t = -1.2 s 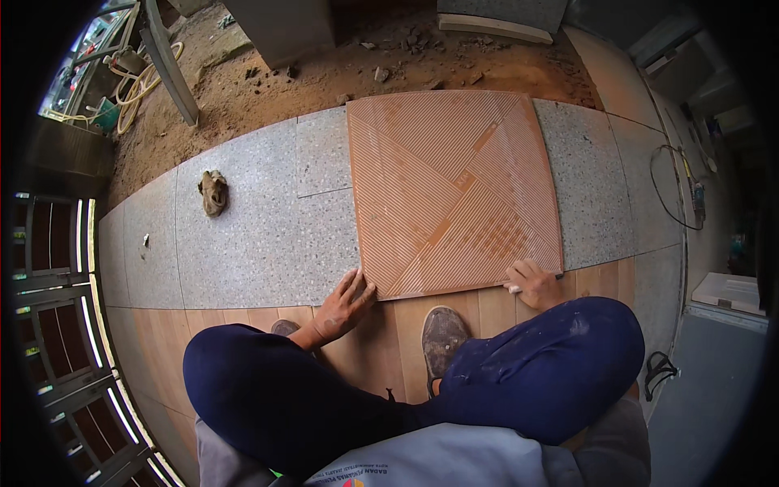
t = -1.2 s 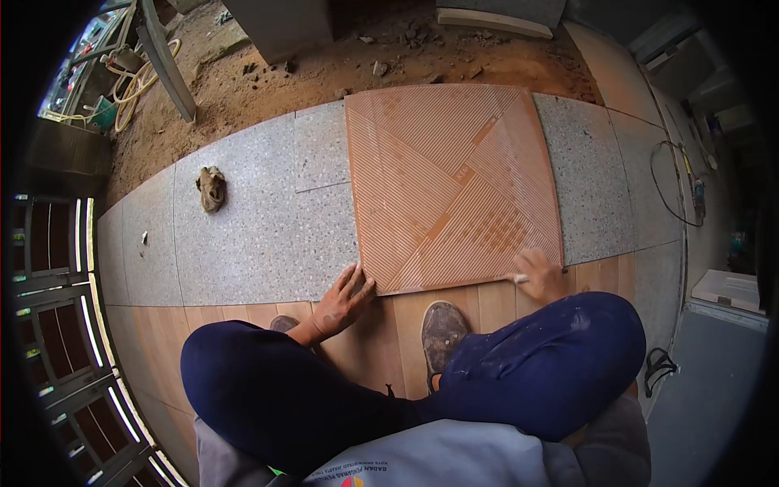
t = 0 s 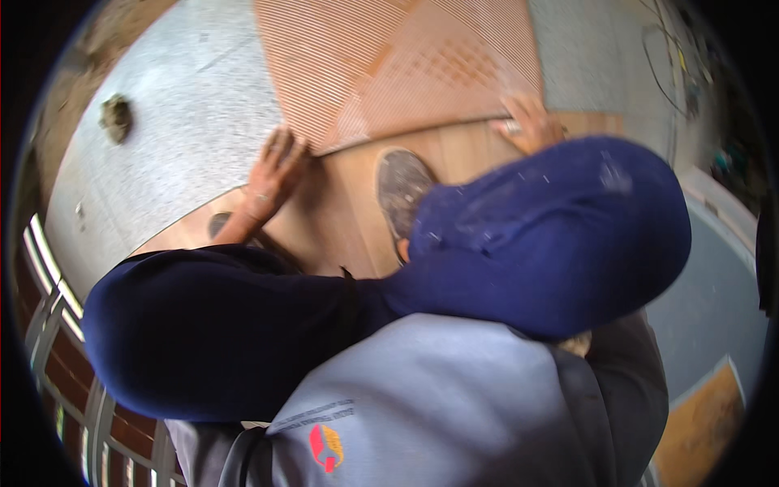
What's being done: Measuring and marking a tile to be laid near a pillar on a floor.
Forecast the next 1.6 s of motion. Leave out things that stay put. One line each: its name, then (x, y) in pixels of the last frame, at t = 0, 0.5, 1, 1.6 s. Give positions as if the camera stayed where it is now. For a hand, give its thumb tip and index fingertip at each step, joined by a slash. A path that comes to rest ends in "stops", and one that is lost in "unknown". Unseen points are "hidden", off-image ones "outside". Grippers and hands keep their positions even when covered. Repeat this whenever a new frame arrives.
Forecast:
large terracotta tile with ribbed back: (399, 51) (404, 14) (408, 13) (420, 16)
left hand: (301, 162)/(309, 138) (321, 164)/(322, 136) (319, 168)/(326, 141) (317, 166)/(323, 149)
right hand: (508, 119)/(515, 97) (518, 136)/(513, 106) (517, 135)/(511, 103) (508, 126)/(502, 100)

